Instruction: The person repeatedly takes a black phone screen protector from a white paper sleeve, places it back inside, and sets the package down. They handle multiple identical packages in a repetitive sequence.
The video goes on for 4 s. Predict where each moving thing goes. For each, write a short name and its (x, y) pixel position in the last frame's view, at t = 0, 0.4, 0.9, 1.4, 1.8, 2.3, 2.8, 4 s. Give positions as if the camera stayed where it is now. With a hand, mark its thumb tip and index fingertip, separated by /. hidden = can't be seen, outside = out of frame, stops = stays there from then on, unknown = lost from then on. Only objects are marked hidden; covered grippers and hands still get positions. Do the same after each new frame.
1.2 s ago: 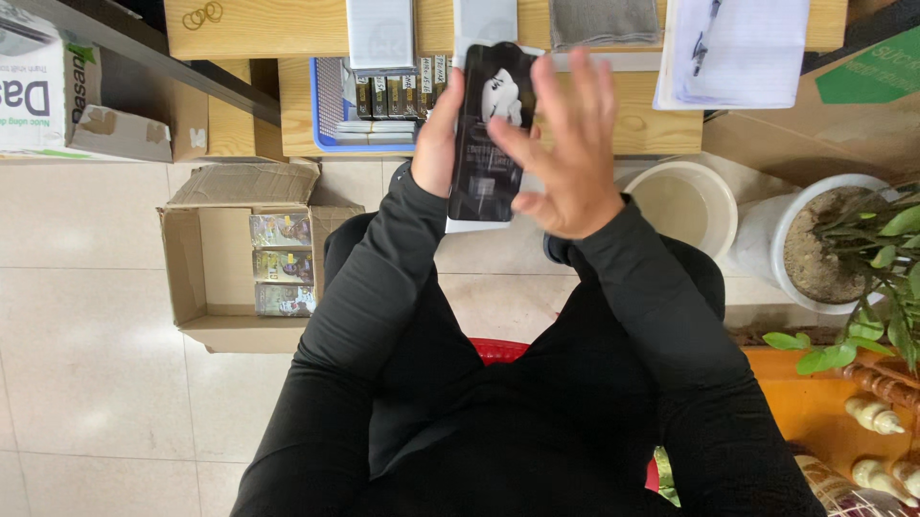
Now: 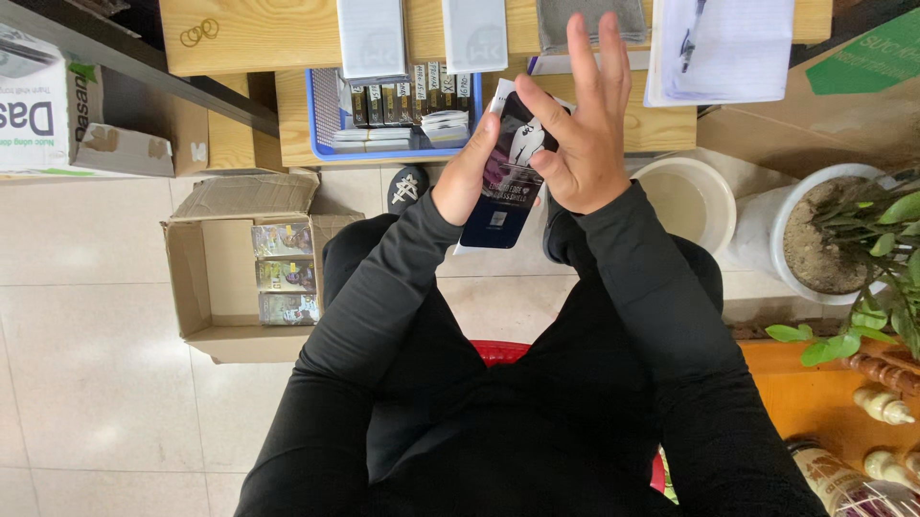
black screen protector: (513, 169) (510, 164) (497, 148) (490, 135) (448, 113) (422, 95) (429, 92) (470, 115)
white paper sleeve: (496, 161) (495, 158) (482, 156) (504, 137) (463, 128) (435, 116) (431, 114) (456, 135)
left hand: (496, 121)/(527, 95) (489, 116)/(518, 91) (464, 103)/(531, 110) (453, 88)/(512, 79) (407, 68)/(489, 58) (362, 57)/(392, 23) (362, 61)/(388, 18) (446, 71)/(452, 25)
right hand: (543, 168)/(518, 87) (543, 164)/(519, 84) (555, 150)/(537, 61) (562, 148)/(526, 80) (525, 191)/(482, 136) (517, 218)/(471, 160) (514, 215)/(474, 152) (504, 219)/(461, 168)

